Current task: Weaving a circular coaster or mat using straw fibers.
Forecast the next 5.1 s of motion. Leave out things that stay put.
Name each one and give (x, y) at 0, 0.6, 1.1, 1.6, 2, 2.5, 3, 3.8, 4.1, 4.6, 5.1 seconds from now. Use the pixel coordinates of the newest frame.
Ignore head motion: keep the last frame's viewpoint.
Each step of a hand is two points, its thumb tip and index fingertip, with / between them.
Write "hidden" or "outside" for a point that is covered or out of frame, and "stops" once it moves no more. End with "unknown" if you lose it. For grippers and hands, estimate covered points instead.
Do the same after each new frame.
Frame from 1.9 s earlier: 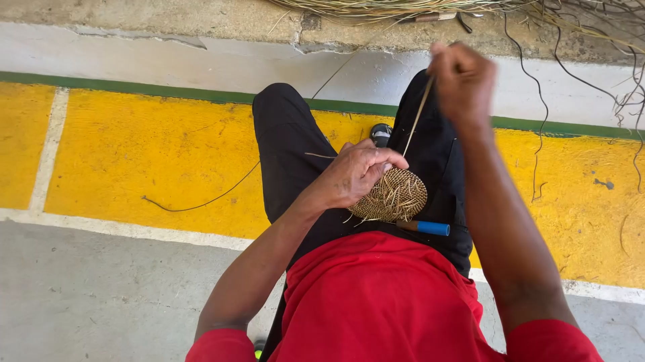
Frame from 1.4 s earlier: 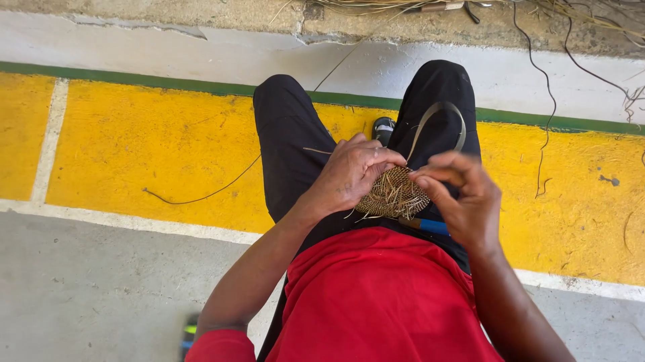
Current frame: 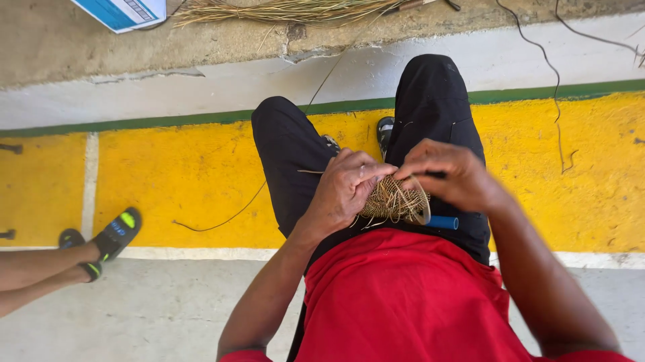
oval woven straw coaster: (391, 198) (406, 197) (404, 186) (400, 190) (393, 192) (394, 197) (402, 192) (404, 187) (399, 185) (399, 195) (391, 194)
thin straw weaving strand: (425, 201) (397, 134) (388, 76) (464, 119) (423, 153) (424, 171) (395, 149) (391, 125) (380, 125) (415, 117) (418, 140)
left hand: (381, 178)/(392, 169) (391, 175)/(406, 169) (392, 163)/(403, 156) (387, 163)/(395, 158) (380, 171)/(396, 162) (388, 174)/(402, 164) (387, 170)/(400, 161) (386, 164)/(399, 156) (380, 160)/(392, 153) (385, 170)/(395, 164) (383, 168)/(392, 160)
right hand: (409, 178)/(405, 169) (426, 94)/(420, 95) (390, 72)/(402, 88) (529, 109)/(522, 84) (414, 188)/(415, 181) (403, 182)/(403, 176) (405, 156)/(395, 148) (395, 112)/(412, 127) (375, 90)/(383, 96) (421, 180)/(421, 170) (404, 174)/(404, 164)

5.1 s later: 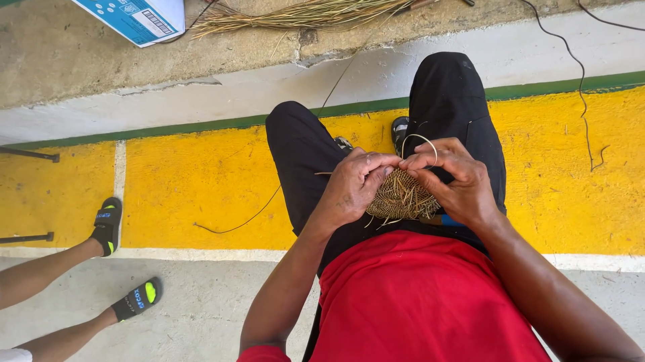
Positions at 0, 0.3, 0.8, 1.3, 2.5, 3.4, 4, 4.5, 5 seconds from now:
oval woven straw coaster: (399, 194) (405, 194) (412, 192) (411, 190) (404, 195) (398, 198) (407, 197) (412, 205) (408, 195)
thin straw weaving strand: (423, 138) (409, 186) (408, 196) (404, 134) (418, 141) (422, 159) (421, 205) (406, 230) (401, 152)
left hand: (390, 168)/(398, 159) (390, 172)/(401, 160) (392, 172)/(403, 163) (391, 168)/(399, 159) (391, 173)/(399, 164) (391, 172)/(402, 163) (390, 187)/(408, 174) (394, 204)/(412, 193) (393, 184)/(405, 174)
right hand: (411, 173)/(410, 163) (417, 184)/(410, 174) (401, 161)/(393, 156) (417, 111)/(404, 99) (417, 182)/(415, 172) (403, 178)/(408, 172) (425, 174)/(413, 162) (410, 193)/(400, 189) (417, 156)/(402, 139)

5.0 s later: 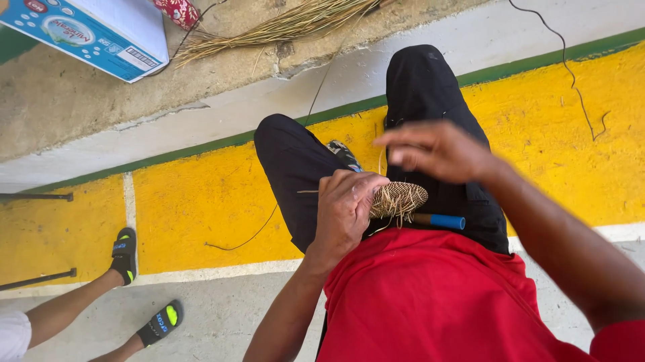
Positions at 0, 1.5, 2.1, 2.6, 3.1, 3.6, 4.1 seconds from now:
oval woven straw coaster: (392, 198) (380, 233) (386, 228) (396, 218) (382, 217) (394, 207) (392, 199)
thin straw weaving strand: (381, 156) (442, 205) (442, 187) (430, 169) (426, 181) (388, 148) (407, 142)
left hand: (376, 190)/(386, 179) (359, 259)/(359, 253) (366, 240)/(367, 235) (384, 228)/(378, 218) (388, 238)/(376, 233) (382, 207)/(385, 196) (380, 176)/(393, 166)
right hand: (396, 158)/(380, 143) (418, 253)/(406, 244) (422, 243)/(399, 232) (405, 224)/(400, 204) (404, 227)/(408, 215) (387, 175)/(395, 181) (426, 198)/(421, 190)

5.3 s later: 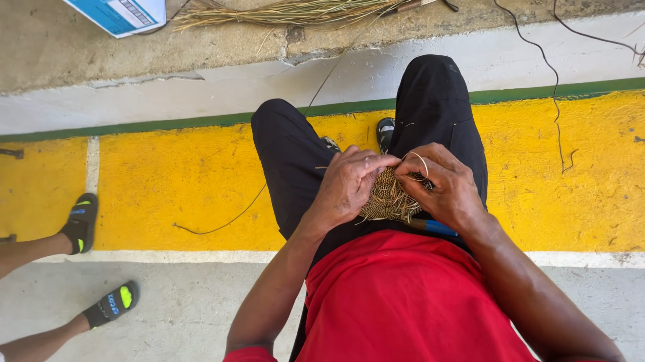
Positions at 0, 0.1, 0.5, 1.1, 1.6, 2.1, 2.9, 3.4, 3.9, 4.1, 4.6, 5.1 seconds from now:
oval woven straw coaster: (389, 196) (390, 195) (400, 192) (396, 192) (401, 190) (392, 190) (391, 194) (391, 197) (392, 203) (392, 211) (390, 214) (397, 208)
thin straw weaving strand: (421, 160) (422, 159) (398, 178) (392, 137) (397, 159) (412, 144) (417, 155) (416, 155) (412, 174) (403, 222) (405, 243) (406, 206)
left hand: (381, 170)/(395, 158) (381, 169)/(396, 159) (384, 177)/(402, 165) (379, 169)/(385, 158) (388, 167)/(387, 164) (386, 166)/(393, 159) (385, 171)/(395, 163) (383, 174)/(395, 165) (387, 185)/(395, 167) (379, 212)/(369, 199) (385, 222)/(377, 215) (385, 198)/(385, 194)
right hand: (401, 178)/(402, 170) (401, 177)/(404, 169) (406, 159)/(395, 151) (418, 118)/(409, 104) (395, 136)/(407, 143) (432, 194)/(426, 183) (407, 182)/(411, 174) (400, 181)/(403, 174) (400, 195)/(401, 186) (414, 219)/(414, 206) (420, 236)/(415, 222) (399, 191)/(397, 185)

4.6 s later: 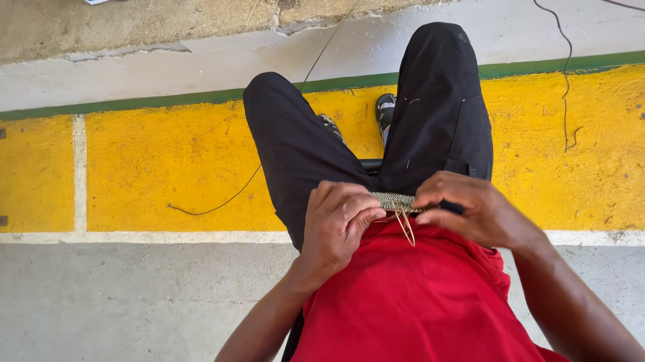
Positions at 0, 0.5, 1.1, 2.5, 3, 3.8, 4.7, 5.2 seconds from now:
oval woven straw coaster: (392, 202) (400, 196) (406, 189) (396, 187) (402, 189) (407, 181) (393, 182) (395, 184)
thin straw weaving strand: (408, 233) (409, 193) (438, 109) (423, 145) (408, 183) (399, 146) (407, 168) (409, 144)
left hand: (386, 212)/(379, 204) (387, 186)/(387, 181) (395, 169)/(399, 167) (392, 163)/(403, 154) (392, 170)/(404, 162) (390, 158)/(390, 153) (389, 159)/(396, 154) (390, 161)/(396, 154)
right hand: (422, 225)/(417, 210) (402, 177)/(399, 170) (417, 136)/(417, 153) (409, 170)/(413, 165) (416, 161)/(407, 152) (392, 137)/(392, 132) (422, 198)/(421, 172) (407, 171)/(413, 159)

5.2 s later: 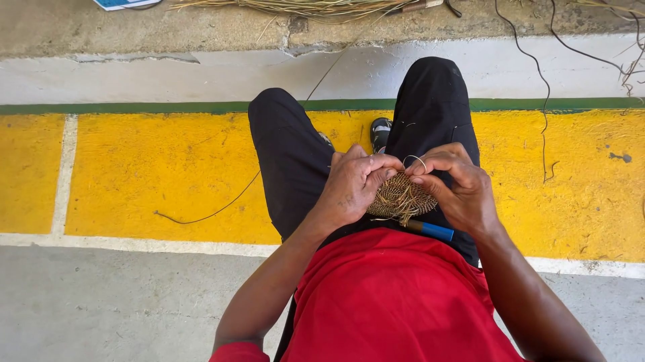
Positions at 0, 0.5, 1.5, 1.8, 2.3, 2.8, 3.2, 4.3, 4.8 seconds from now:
oval woven straw coaster: (399, 194) (392, 197) (406, 196) (404, 194) (406, 192) (400, 205) (389, 214) (395, 210) (399, 196)
thin straw weaving strand: (415, 157) (406, 171) (398, 137) (396, 158) (391, 132) (420, 160) (428, 207) (417, 158) (413, 135)
left hand: (396, 172)/(401, 166) (389, 172)/(398, 166) (394, 174)/(400, 170) (390, 171)/(394, 166) (391, 169)/(394, 163) (391, 196)/(395, 183) (372, 227)/(376, 217) (385, 208)/(381, 200) (388, 184)/(391, 178)
right hand: (411, 182)/(418, 171) (400, 179)/(407, 175) (420, 124)/(410, 122) (395, 158)/(390, 153) (403, 131)/(417, 141) (410, 211)/(410, 201) (407, 238)/(407, 221) (409, 216)/(420, 194) (404, 159)/(402, 172)

